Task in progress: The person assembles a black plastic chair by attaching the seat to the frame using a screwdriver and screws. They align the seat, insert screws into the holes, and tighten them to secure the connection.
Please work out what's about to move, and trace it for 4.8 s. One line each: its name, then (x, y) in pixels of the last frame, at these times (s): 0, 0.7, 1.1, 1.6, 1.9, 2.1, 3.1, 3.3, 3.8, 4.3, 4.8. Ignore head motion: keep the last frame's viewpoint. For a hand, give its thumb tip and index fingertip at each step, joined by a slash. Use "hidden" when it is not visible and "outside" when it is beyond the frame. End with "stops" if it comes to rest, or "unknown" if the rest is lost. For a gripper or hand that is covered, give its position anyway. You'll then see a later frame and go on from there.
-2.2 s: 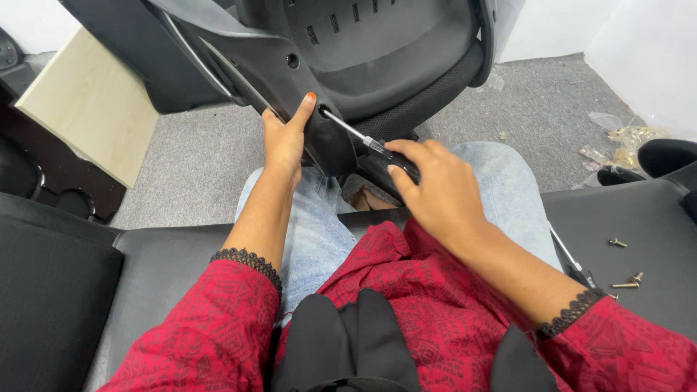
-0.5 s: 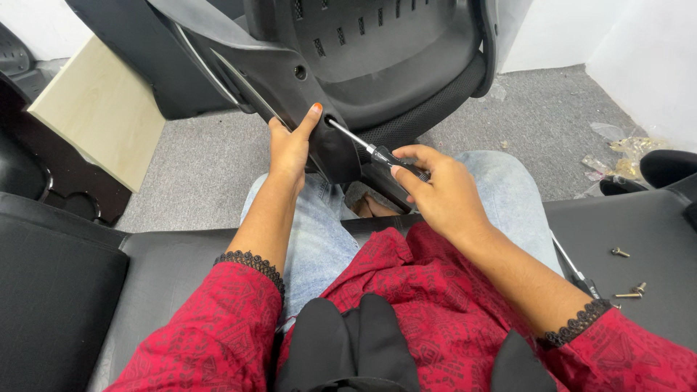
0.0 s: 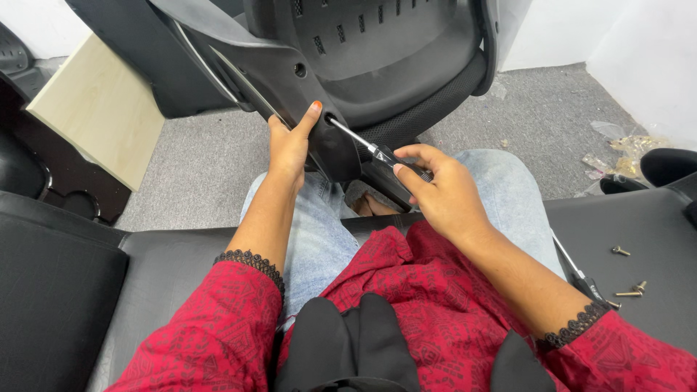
black-handled Phillips screwdriver: (386, 158) (380, 162) (380, 164) (382, 164) (397, 170) (413, 169) (475, 132) (490, 116) (518, 84) (480, 99) (474, 105)
black plastic office chair: (370, 62) (370, 60) (370, 61) (370, 61) (368, 61) (357, 57) (343, 46) (344, 48) (339, 47) stops
left hand: (316, 106)/(293, 108) (316, 105)/(291, 108) (316, 105)/(295, 109) (316, 105)/(293, 107) (310, 103)/(290, 104) (288, 100)/(269, 97) (352, 118)/(342, 117) (352, 103)/(350, 112) (343, 90)/(337, 105) (334, 96)/(321, 110) (327, 93)/(324, 114)
right hand: (397, 170)/(396, 157) (395, 159)/(383, 155) (399, 157)/(385, 161) (388, 178)/(386, 160) (403, 186)/(398, 167) (423, 184)/(418, 165) (479, 149)/(475, 131) (481, 142)/(490, 118) (469, 96)/(501, 95) (438, 112)/(466, 109) (431, 119)/(466, 115)

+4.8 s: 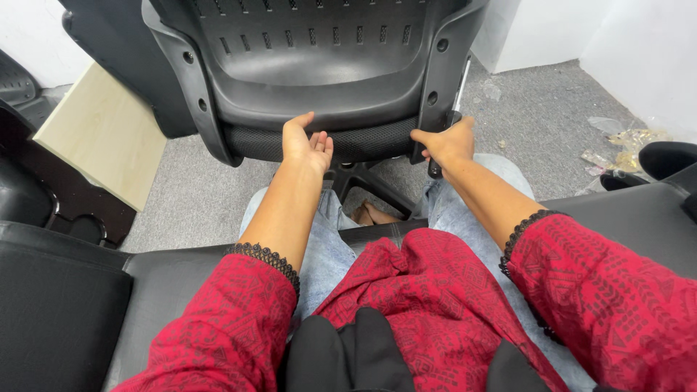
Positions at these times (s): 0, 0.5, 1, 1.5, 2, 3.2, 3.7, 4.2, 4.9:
black-handled Phillips screwdriver: (453, 118) (454, 139) (479, 160) (589, 223) (686, 294) outside outside outside hidden
black plastic office chair: (313, 68) (306, 84) (299, 93) (299, 93) (299, 93) (299, 93) (299, 93) (299, 93) (292, 91)
small brass screw: (615, 251) (615, 251) (615, 251) (615, 251) (615, 251) (622, 263) (565, 194) (482, 135) (457, 68)
left hand: (310, 113)/(310, 132) (304, 131)/(308, 151) (355, 121)/(342, 125) (536, 176)/(502, 131) (618, 288)/(622, 261) (621, 296)/(620, 272) (565, 217)/(563, 189) (481, 142)/(481, 129) (458, 82)/(440, 55)
right hand: (413, 132)/(448, 127) (413, 155)/(445, 146) (443, 167)/(466, 166) (573, 225)/(576, 226) (663, 299)/(688, 296) (616, 269)/(621, 261) (571, 195)/(570, 188) (492, 138)/(486, 134) (462, 69)/(460, 66)

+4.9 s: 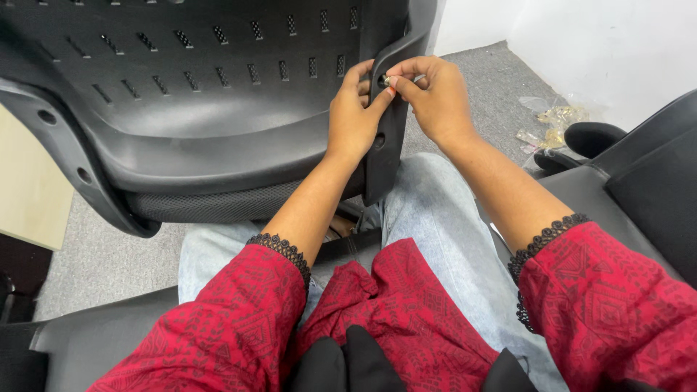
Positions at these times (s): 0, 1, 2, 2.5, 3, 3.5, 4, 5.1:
black plastic office chair: (212, 112) (231, 89) (235, 94) (232, 97) (232, 95) (231, 97) (228, 95) (229, 89)
left hand: (390, 92)/(370, 63) (386, 71)/(370, 62) (379, 75)/(365, 74) (376, 78)/(362, 80) (374, 78)/(366, 73) (374, 82)/(365, 77) (372, 78)/(365, 63) (374, 80)/(362, 74)
right hand: (391, 80)/(389, 77) outside (376, 4)/outside (375, 11)/outside (377, 5)/outside (378, 18)/outside (383, 15)/outside (385, 12)/outside

